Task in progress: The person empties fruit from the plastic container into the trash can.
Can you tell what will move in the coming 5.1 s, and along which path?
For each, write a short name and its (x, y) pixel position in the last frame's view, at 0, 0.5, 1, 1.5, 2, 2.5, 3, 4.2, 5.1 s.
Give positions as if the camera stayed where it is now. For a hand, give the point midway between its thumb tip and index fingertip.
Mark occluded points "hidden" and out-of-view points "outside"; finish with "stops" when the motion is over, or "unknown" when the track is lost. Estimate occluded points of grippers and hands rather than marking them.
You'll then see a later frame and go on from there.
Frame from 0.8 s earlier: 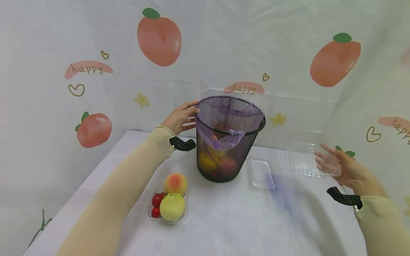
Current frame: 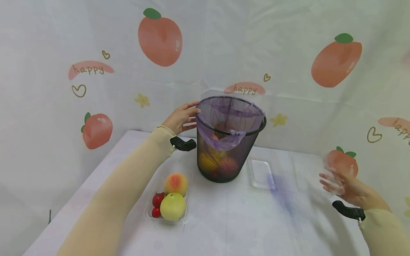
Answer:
clear plastic container: (315, 174) (310, 185) (307, 192) (306, 191) (306, 191) (307, 189) (304, 190) stops
right hand: (331, 169) (326, 179) (323, 182) (323, 183) (324, 184) (324, 184) (322, 187) (322, 187) unknown

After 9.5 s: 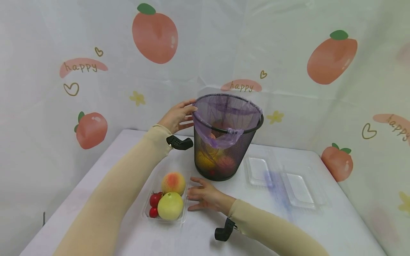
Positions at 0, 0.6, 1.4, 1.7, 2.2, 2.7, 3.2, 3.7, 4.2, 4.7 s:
clear plastic container: (166, 198) (166, 198) (166, 198) (166, 199) (165, 197) (167, 197) (174, 199) (179, 204) (189, 205) (205, 202)
peach: (174, 183) (174, 183) (174, 183) (173, 184) (172, 182) (174, 183) (178, 184) (181, 188) (189, 188) (201, 186)
yellow-green pear: (170, 206) (170, 206) (170, 206) (170, 207) (170, 206) (174, 206) (180, 208) (186, 213) (196, 214) (209, 212)
small red tomato: (155, 200) (155, 200) (155, 200) (155, 201) (155, 201) (157, 203) (163, 204) (168, 210) (176, 210) (190, 207)
small red tomato: (154, 213) (154, 213) (154, 213) (153, 214) (155, 213) (159, 215) (164, 217) (169, 224) (178, 224) (191, 222)
right hand: (187, 187) (185, 186) (185, 184) (185, 184) (186, 183) (188, 182) (193, 183) (198, 187) (206, 187) (221, 185)

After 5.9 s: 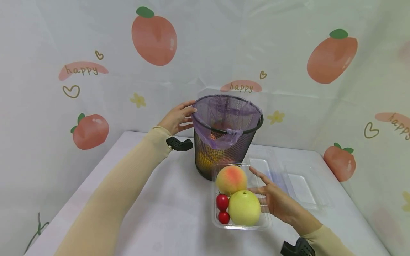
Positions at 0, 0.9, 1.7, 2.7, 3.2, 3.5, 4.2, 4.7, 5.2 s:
clear plastic container: (240, 197) (263, 189) (279, 174) (277, 144) (275, 126) (269, 118) (255, 107) (247, 104) (245, 102)
peach: (231, 180) (250, 170) (263, 155) (263, 125) (262, 108) (259, 100) (252, 86) (248, 84) (247, 82)
yellow-green pear: (245, 208) (267, 200) (284, 185) (281, 152) (278, 130) (273, 122) (260, 107) (252, 104) (248, 102)
small red tomato: (222, 202) (243, 193) (256, 176) (254, 145) (252, 125) (248, 116) (238, 102) (233, 101) (230, 99)
small red tomato: (224, 218) (244, 209) (258, 194) (255, 163) (252, 141) (248, 132) (238, 117) (233, 114) (231, 112)
right hand: (252, 179) (274, 169) (289, 153) (288, 126) (289, 108) (284, 102) (275, 87) (270, 84) (268, 80)

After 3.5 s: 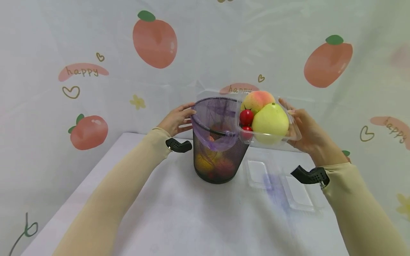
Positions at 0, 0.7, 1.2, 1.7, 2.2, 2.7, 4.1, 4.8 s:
clear plastic container: (267, 119) (254, 109) (246, 106) (243, 104) stops
peach: (258, 102) (250, 89) (247, 87) (246, 85) (246, 86) (244, 89) (238, 93) (240, 91)
yellow-green pear: (270, 124) (258, 109) (251, 106) (246, 104) (245, 105) (242, 108) (238, 112) (239, 111)
small red tomato: (247, 118) (237, 104) (231, 103) (229, 101) (228, 103) (227, 107) hidden hidden
small red tomato: (247, 133) (236, 119) (231, 116) (230, 114) (231, 115) (232, 119) (232, 124) (234, 123)
right hand: (281, 104) (273, 90) (268, 87) (266, 83) (265, 81) (261, 82) (252, 83) (251, 80)

